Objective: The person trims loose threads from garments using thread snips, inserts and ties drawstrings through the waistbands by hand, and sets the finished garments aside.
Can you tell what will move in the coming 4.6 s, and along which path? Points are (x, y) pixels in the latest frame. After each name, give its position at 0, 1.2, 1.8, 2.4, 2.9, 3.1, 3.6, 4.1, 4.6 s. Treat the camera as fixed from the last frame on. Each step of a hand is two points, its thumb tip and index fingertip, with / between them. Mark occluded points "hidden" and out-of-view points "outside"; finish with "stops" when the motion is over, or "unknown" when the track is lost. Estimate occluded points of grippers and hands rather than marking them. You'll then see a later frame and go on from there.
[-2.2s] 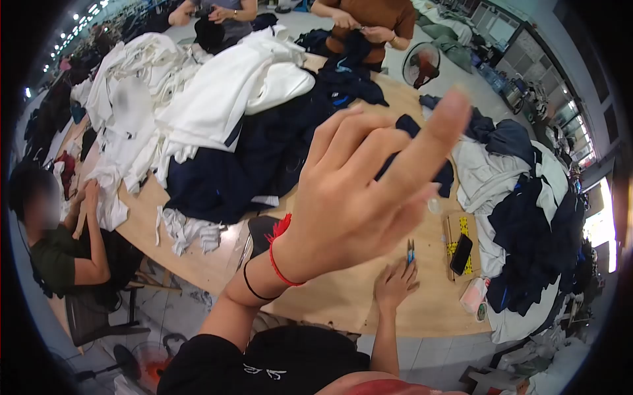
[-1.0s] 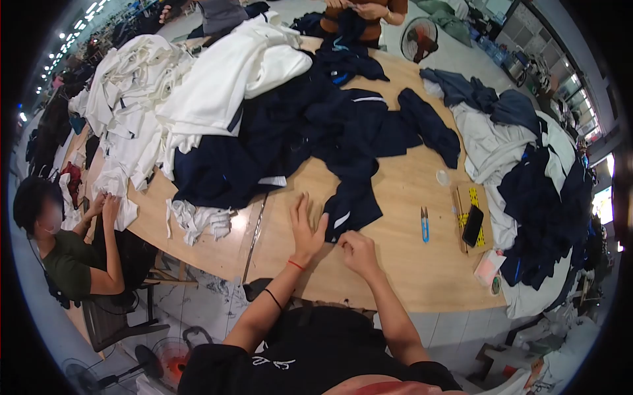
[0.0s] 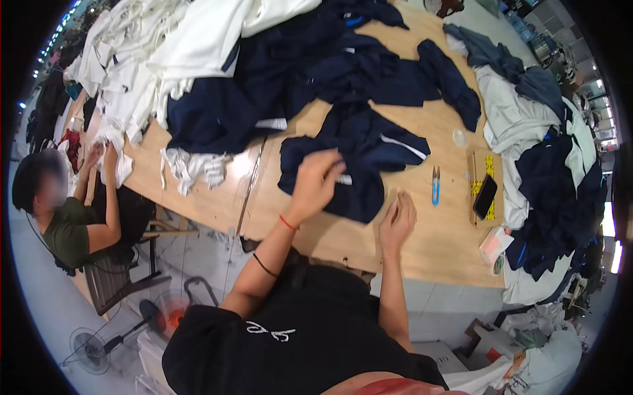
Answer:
navy shorts with white stripes: (348, 156) (327, 167) (325, 167) (325, 170) (330, 165) (333, 167) (337, 158) (339, 155) (336, 166)
left hand: (340, 166)/(340, 157) (284, 208)/(279, 203) (284, 195)/(285, 186) (284, 192)/(294, 195) (295, 216)/(306, 184) (288, 223)/(301, 179) (239, 210)/(261, 164) (242, 202)/(264, 168) (245, 201)/(256, 173)
right hand: (393, 205)/(400, 194) (396, 207)/(384, 194) (386, 210)/(382, 203) (406, 204)/(398, 196) (395, 205)/(382, 193) (381, 210)/(368, 198) (412, 202)/(395, 182) (409, 199)/(398, 179) (401, 200)/(390, 184)

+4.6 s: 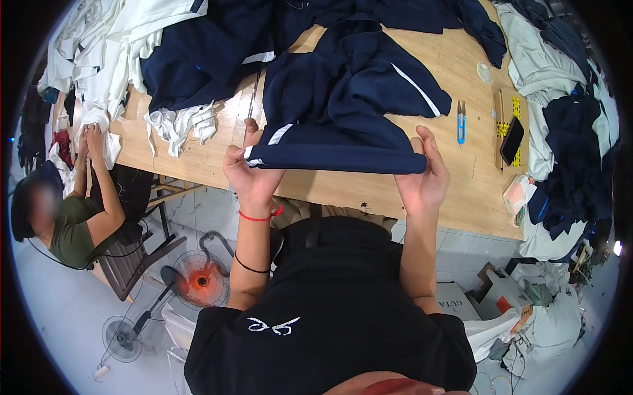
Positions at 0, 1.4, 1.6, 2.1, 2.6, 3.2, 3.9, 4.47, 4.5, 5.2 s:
navy shorts with white stripes: (348, 99) (328, 115) (327, 113) (329, 116) (327, 116) (324, 116) (321, 122) (322, 124) (323, 124) (338, 109)
left hand: (239, 153)/(247, 118) (319, 147)/(315, 138) (357, 179)/(344, 160) (306, 161)/(308, 148) (315, 166)/(314, 150) (313, 166)/(317, 149) (251, 135)/(263, 137) (257, 144)/(266, 162) (252, 143)/(266, 161) (245, 125)/(274, 109)
right hand: (431, 141)/(416, 120) (422, 156)/(423, 156) (392, 168)/(405, 160) (407, 162)/(409, 158) (378, 167)/(382, 153) (395, 175)/(406, 160) (432, 150)/(427, 139) (441, 159)/(437, 143) (442, 159)/(437, 142) (436, 152)/(431, 131)

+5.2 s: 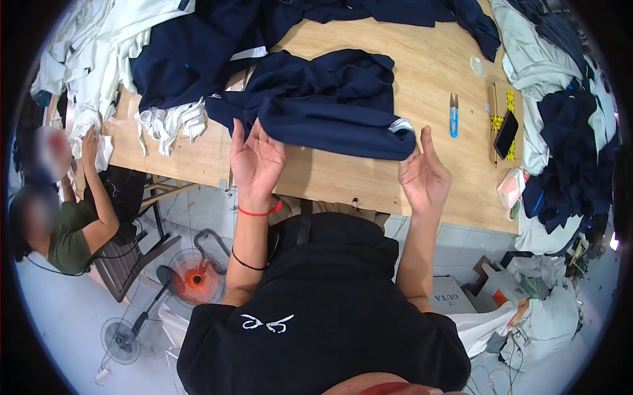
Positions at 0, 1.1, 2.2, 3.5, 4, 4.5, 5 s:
navy shorts with white stripes: (326, 104) (324, 117) (358, 89) (326, 116) (329, 112) (329, 107) (329, 106)
left hand: (233, 122)/(262, 105) (288, 156)/(286, 135) (309, 107)/(299, 91) (208, 128)/(218, 126) (203, 129)/(246, 105) stops
right hand: (428, 146)/(423, 124) (407, 141)/(412, 126) (395, 144)/(410, 138) (450, 147)/(445, 139) (451, 146)/(445, 143) stops

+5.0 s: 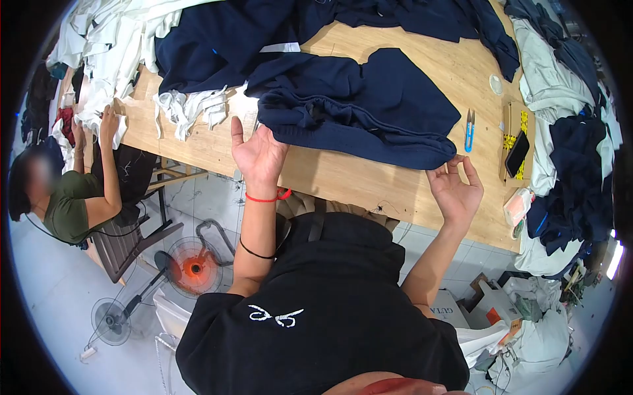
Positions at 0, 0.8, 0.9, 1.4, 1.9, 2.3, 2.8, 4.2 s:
navy shorts with white stripes: (358, 109) (354, 122) (355, 122) (383, 104) (382, 105) (359, 101) (341, 104) (375, 101)
left hand: (231, 118)/(272, 94) (229, 117)/(246, 145) (230, 117)/(247, 146) (328, 131)/(334, 120) (353, 161)/(348, 136) (369, 158)/(356, 132) (362, 162)/(365, 130) (363, 160)/(368, 122)
right hand: (466, 159)/(463, 158) (470, 158)/(464, 157) (471, 158)/(465, 157) (414, 144)/(415, 144) (419, 142)/(418, 142) (433, 142)/(436, 133) (363, 141)/(366, 128) (463, 144)/(472, 130)

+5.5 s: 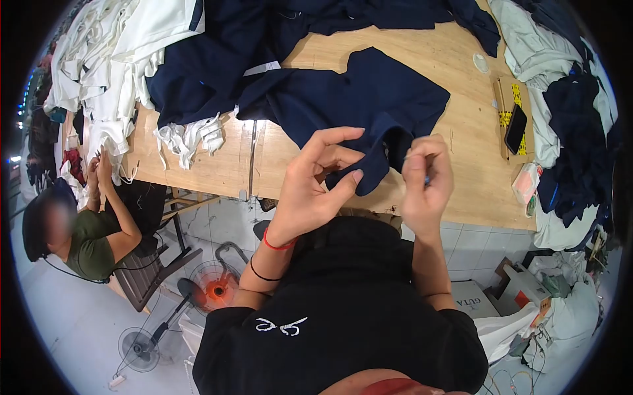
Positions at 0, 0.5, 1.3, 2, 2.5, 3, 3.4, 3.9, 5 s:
blue thread snips: (423, 176) (403, 172) (394, 178) (419, 180) (396, 173) (396, 171) (388, 176) (384, 174) (466, 156)
left hand: (359, 176)/(358, 132) (358, 175)/(354, 130) (356, 180)/(356, 133) (356, 167)/(350, 132) (348, 162)/(342, 125) (348, 166)/(343, 128) (352, 173)/(350, 136) (352, 174)/(351, 139) (314, 141)/(301, 110)
right hand: (406, 156)/(410, 152) (385, 173)/(399, 159) (376, 180)/(395, 173) (404, 157)/(405, 159) (374, 176)/(390, 161) (372, 175)/(391, 164) (369, 182)/(386, 170) (366, 183)/(385, 167) (463, 149)/(475, 144)

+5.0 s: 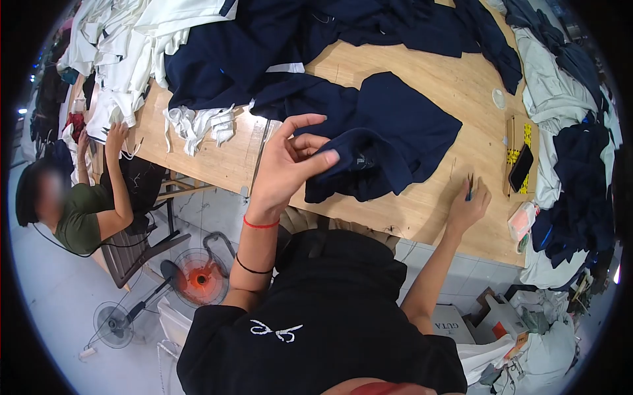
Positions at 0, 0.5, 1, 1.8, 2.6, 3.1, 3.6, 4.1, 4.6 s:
navy shorts with white stripes: (374, 130) (375, 128) (372, 131) (370, 146) (367, 144) (360, 126) (360, 126) (374, 127) (365, 127)
white fabric strip: hidden hidden hidden hidden hidden (201, 138) (214, 112) (447, 189) (455, 167)
left hand: (331, 155)/(323, 120) (359, 180)/(351, 132) (368, 216)/(391, 183) (330, 176)/(312, 185) (314, 170)/(307, 171) (211, 135)/(205, 131) (219, 119)/(217, 118) (355, 163)/(353, 140) (353, 179)/(343, 132)
right hand: (469, 181)/(481, 178) (381, 170)/(389, 164) (409, 194)/(409, 174) (418, 197)/(445, 200) (415, 193)/(435, 190) (371, 179)/(366, 154) (406, 188)/(420, 154) (437, 191)/(446, 165) (428, 183)/(441, 155)

